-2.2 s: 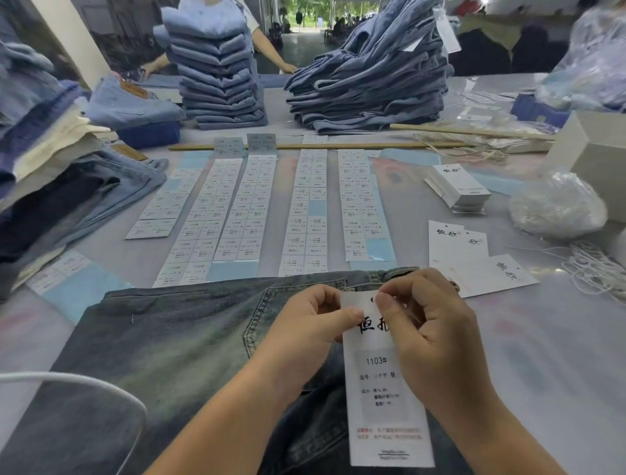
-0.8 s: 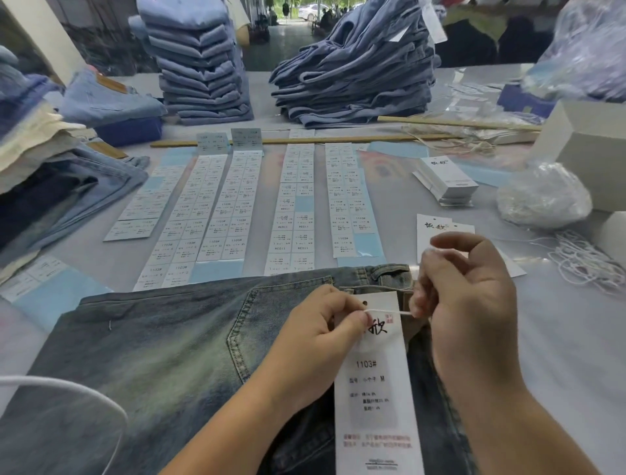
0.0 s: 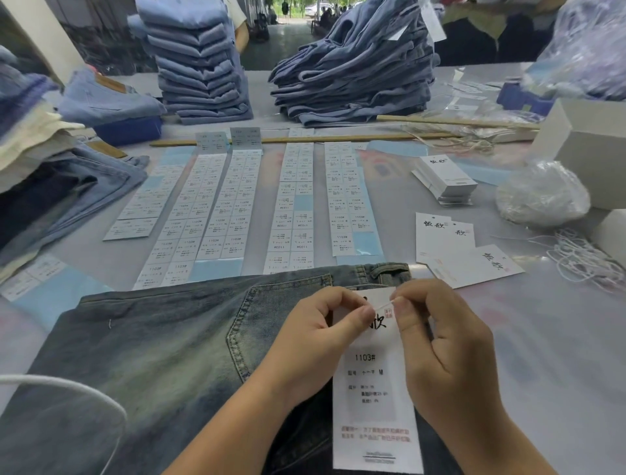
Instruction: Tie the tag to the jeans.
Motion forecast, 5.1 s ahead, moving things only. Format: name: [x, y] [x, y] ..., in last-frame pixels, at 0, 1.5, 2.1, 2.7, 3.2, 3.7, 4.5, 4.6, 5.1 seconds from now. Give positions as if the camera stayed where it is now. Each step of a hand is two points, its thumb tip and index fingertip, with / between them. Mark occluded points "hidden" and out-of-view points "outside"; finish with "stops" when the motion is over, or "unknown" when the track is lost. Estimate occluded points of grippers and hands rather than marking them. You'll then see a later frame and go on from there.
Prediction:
white printed hang tag: [375, 382] [387, 386] [393, 389] [397, 391] [393, 389] [396, 390] [385, 387] [384, 386] [389, 387]
white tag string: [384, 306] hidden [402, 314] [406, 318] [393, 315] [395, 316] [391, 332] [393, 332] [397, 330]
left hand: [376, 314]/[375, 319] [372, 320]/[369, 298] [380, 319]/[375, 296] [384, 321]/[384, 325] [381, 323]/[381, 326] [391, 327]/[380, 313] [374, 322]/[377, 300] stops
right hand: [401, 300]/[396, 307] [387, 306]/[366, 291] [380, 313]/[385, 296] [405, 331]/[383, 304] [419, 312]/[409, 294] [399, 313]/[394, 309] [389, 316]/[375, 307] [396, 315]/[385, 310] [398, 306]/[396, 308]

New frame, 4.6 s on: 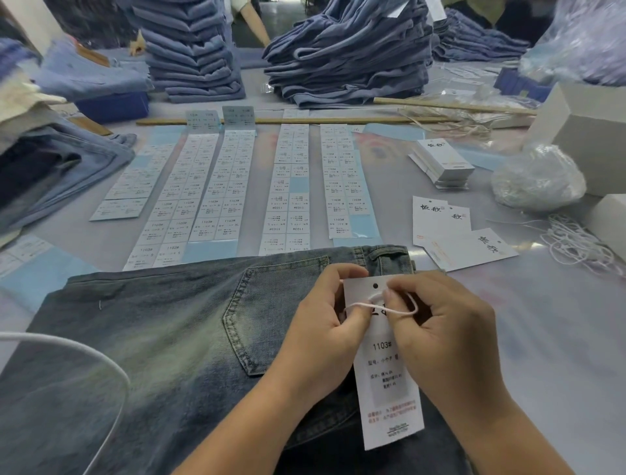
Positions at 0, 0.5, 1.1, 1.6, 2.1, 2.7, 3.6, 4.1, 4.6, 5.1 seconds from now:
white printed hang tag: [383, 363] [389, 364] [393, 366] [395, 367] [400, 371] [402, 373] [403, 372] [403, 371] [397, 368] [406, 370]
white tag string: [393, 310] [397, 308] [396, 307] [393, 310] [382, 293] [382, 291] [386, 304] [390, 303] [392, 301] [390, 312]
left hand: [371, 302]/[375, 278] [371, 301]/[378, 278] [376, 303]/[384, 279] [382, 296]/[385, 280] [379, 295]/[374, 284] [374, 302]/[387, 291] [379, 287]/[388, 286] [379, 300]/[388, 290] [381, 296]/[393, 291] [386, 287]/[392, 284]
right hand: [396, 294]/[385, 289] [398, 285]/[396, 286] [395, 287]/[393, 290] [391, 293]/[398, 303] [389, 301]/[391, 300] [394, 289]/[384, 292] [391, 294]/[387, 296] stops

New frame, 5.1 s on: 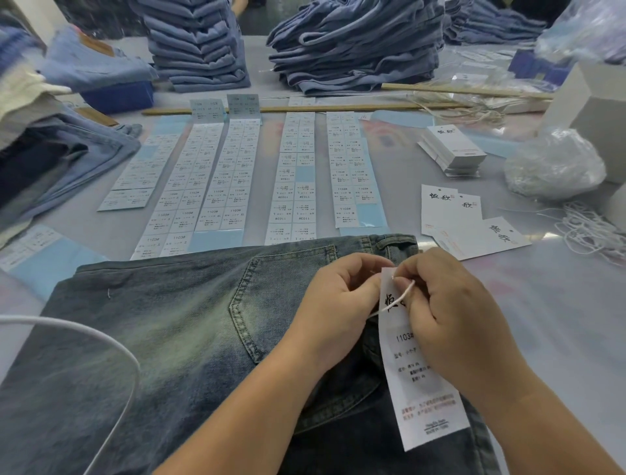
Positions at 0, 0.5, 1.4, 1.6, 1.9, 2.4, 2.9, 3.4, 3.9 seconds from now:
white printed hang tag: [413, 359] [423, 361] [455, 386] [460, 391] [470, 403] [460, 402] [464, 405] [464, 404] [408, 351]
white tag string: [397, 301] [399, 301] [407, 346] [408, 350] [400, 348] [391, 344] [395, 344] [385, 343] [383, 350]
left hand: [393, 275]/[400, 273] [403, 280]/[394, 293] [415, 308]/[401, 291] [407, 307]/[385, 285] [401, 305]/[374, 285] [382, 297]/[392, 273] [387, 292]/[396, 288] [384, 295]/[391, 296] [359, 296]/[357, 305]
right hand: [403, 283]/[399, 286] [417, 277]/[397, 268] [409, 294]/[410, 303] [423, 300]/[427, 313] [417, 303]/[430, 318] [400, 299]/[392, 304] [402, 297]/[391, 309] [396, 304]/[400, 318] [371, 362]/[378, 345]

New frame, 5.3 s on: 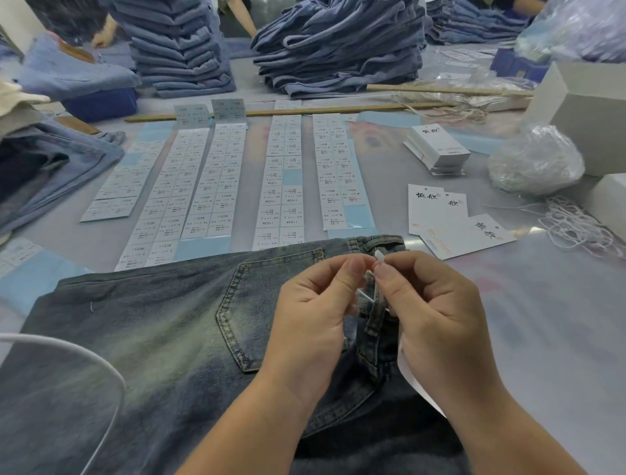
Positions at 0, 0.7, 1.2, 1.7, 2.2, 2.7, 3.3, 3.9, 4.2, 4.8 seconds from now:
white printed hang tag: [416, 384] [415, 384] [418, 385] [415, 376] [420, 366] [429, 369] [431, 377] [429, 376] [436, 378] [427, 370]
white tag string: [368, 292] [372, 282] [371, 276] [381, 270] [393, 277] [398, 260] [405, 267] [402, 294] [403, 298] [380, 286]
left hand: [370, 263]/[381, 259] [369, 269]/[372, 257] [368, 265]/[371, 260] [364, 260]/[389, 256] [382, 262]/[392, 258] [401, 258]/[407, 267] [409, 260]/[411, 279] [408, 276]/[406, 285] [411, 285]/[400, 290] [404, 326]/[390, 283]
right hand: [379, 264]/[365, 267] [383, 269]/[380, 302] [371, 266]/[371, 304] [382, 260]/[363, 251] [402, 253]/[380, 251] [409, 252]/[386, 260] [421, 259]/[406, 291] [412, 267]/[408, 301] [414, 272]/[410, 305] [385, 270]/[381, 254]

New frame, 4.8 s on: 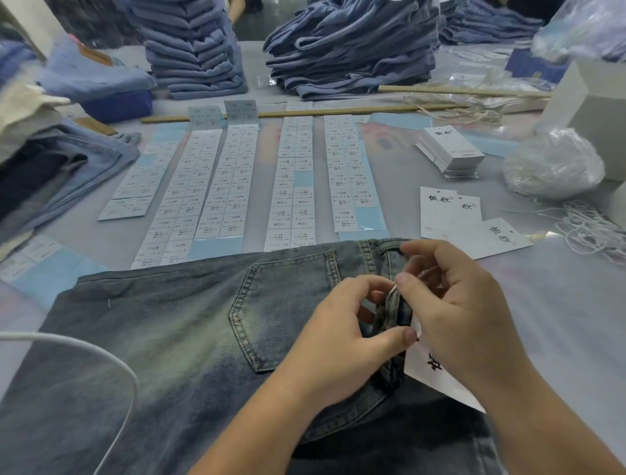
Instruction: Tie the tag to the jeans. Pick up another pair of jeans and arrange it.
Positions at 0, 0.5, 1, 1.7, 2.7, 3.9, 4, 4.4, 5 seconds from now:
white printed hang tag: [440, 376] [502, 421] stops
white tag string: [393, 290] [404, 340] [420, 409] stops
blue jeans with flap pocket: hidden outside outside outside outside outside [98, 236] [237, 332] [229, 341]
left hand: [418, 331]/[403, 287] [356, 360]/[334, 305] [251, 332]/[233, 291] outside outside outside outside [204, 313]/[198, 291] [194, 307]/[179, 293]
right hand: [399, 274]/[395, 258] [356, 302]/[378, 311] [307, 331]/[320, 315] outside outside outside [77, 316]/[62, 247] [408, 271]/[347, 296] [323, 281]/[310, 258]

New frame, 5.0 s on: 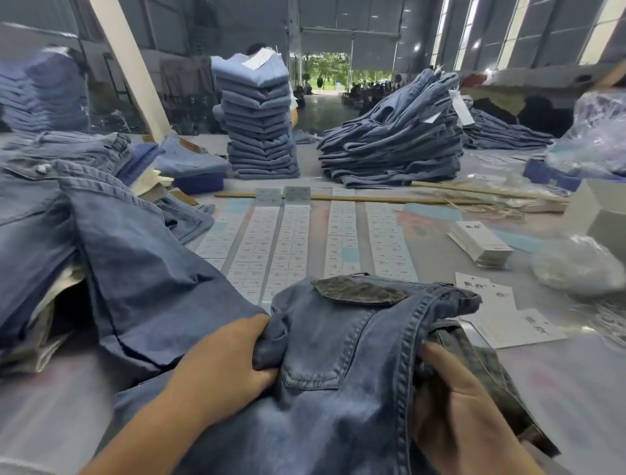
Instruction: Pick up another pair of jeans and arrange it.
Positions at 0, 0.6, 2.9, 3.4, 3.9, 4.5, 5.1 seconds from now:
blue jeans with flap pocket: [313, 392] [346, 347] [370, 387] [378, 393] [349, 396] [333, 400] [339, 388]
left hand: [282, 359]/[271, 346] [340, 254]/[321, 250] [320, 351]/[297, 350] [321, 362]/[305, 353] [313, 342]/[292, 351] [278, 320]/[277, 345] [265, 333]/[271, 336]
right hand: [405, 348]/[378, 329] [435, 322]/[473, 278] [472, 380]/[483, 358] unknown

